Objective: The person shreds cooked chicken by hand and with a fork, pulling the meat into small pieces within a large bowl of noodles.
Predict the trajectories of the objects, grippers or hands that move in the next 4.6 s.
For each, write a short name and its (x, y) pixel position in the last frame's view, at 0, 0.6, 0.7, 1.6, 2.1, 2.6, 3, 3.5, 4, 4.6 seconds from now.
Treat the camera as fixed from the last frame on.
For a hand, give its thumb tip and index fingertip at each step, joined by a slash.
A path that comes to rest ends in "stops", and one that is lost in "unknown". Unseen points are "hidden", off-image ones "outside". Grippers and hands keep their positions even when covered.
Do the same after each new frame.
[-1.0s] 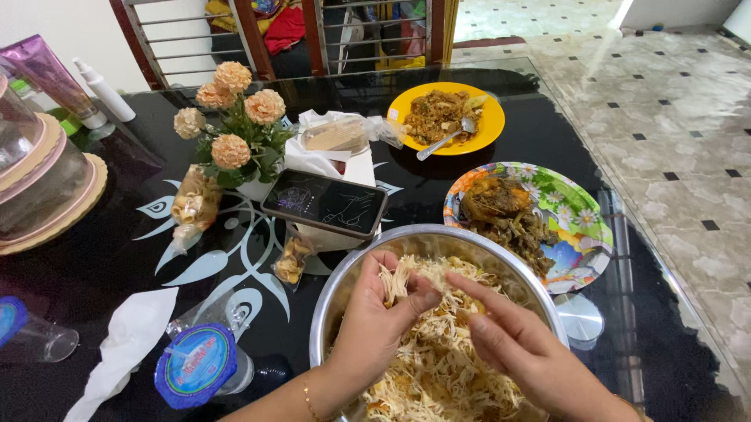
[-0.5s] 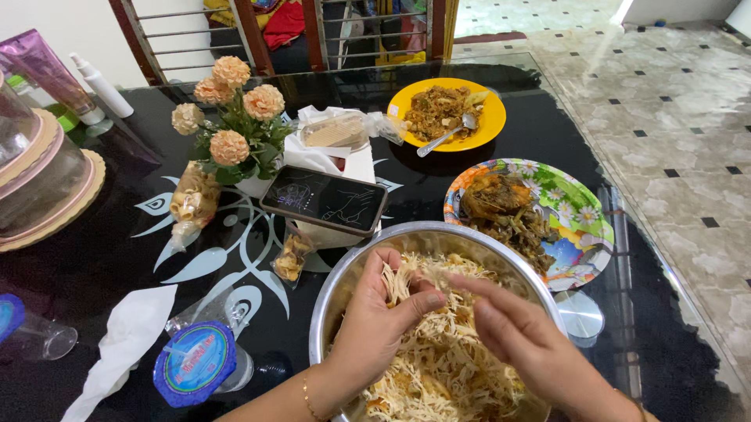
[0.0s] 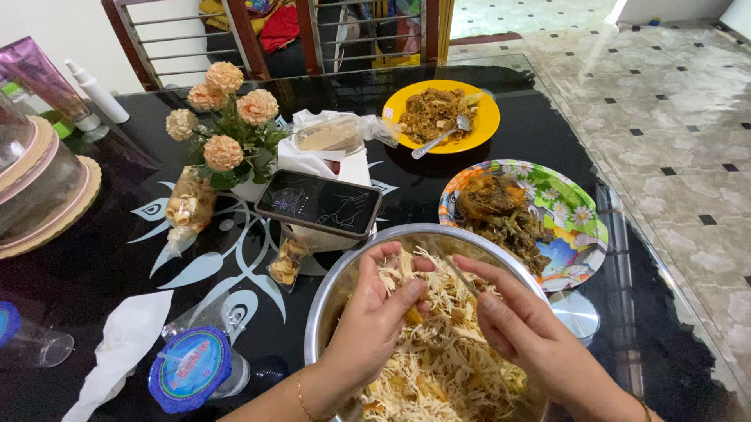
piece of cooked chicken: (401, 272) (408, 281) (405, 284) (402, 294) (404, 283) (407, 278) (401, 284) (412, 284) (405, 286) (404, 284)
small metal fork: (462, 278) (439, 280) (466, 262) (458, 281) (458, 288) (440, 283) (439, 286) (461, 283) (433, 295) (436, 295)
left hand: (415, 282)/(404, 252) (425, 291)/(412, 271) (424, 290)/(407, 270) (429, 301)/(400, 277) (421, 293)/(394, 267) (426, 293)/(406, 262) (421, 298)/(403, 266) (424, 288)/(423, 276) (421, 295)/(400, 268) (425, 291)/(393, 280)
right hand: (485, 299)/(457, 264) (472, 314)/(450, 281) (489, 302)/(465, 271) (479, 307)/(457, 277) (479, 314)/(458, 274) (471, 323)/(450, 290) (472, 326)/(448, 294) (479, 311)/(457, 271) (464, 326)/(441, 289) (468, 326)/(446, 294)

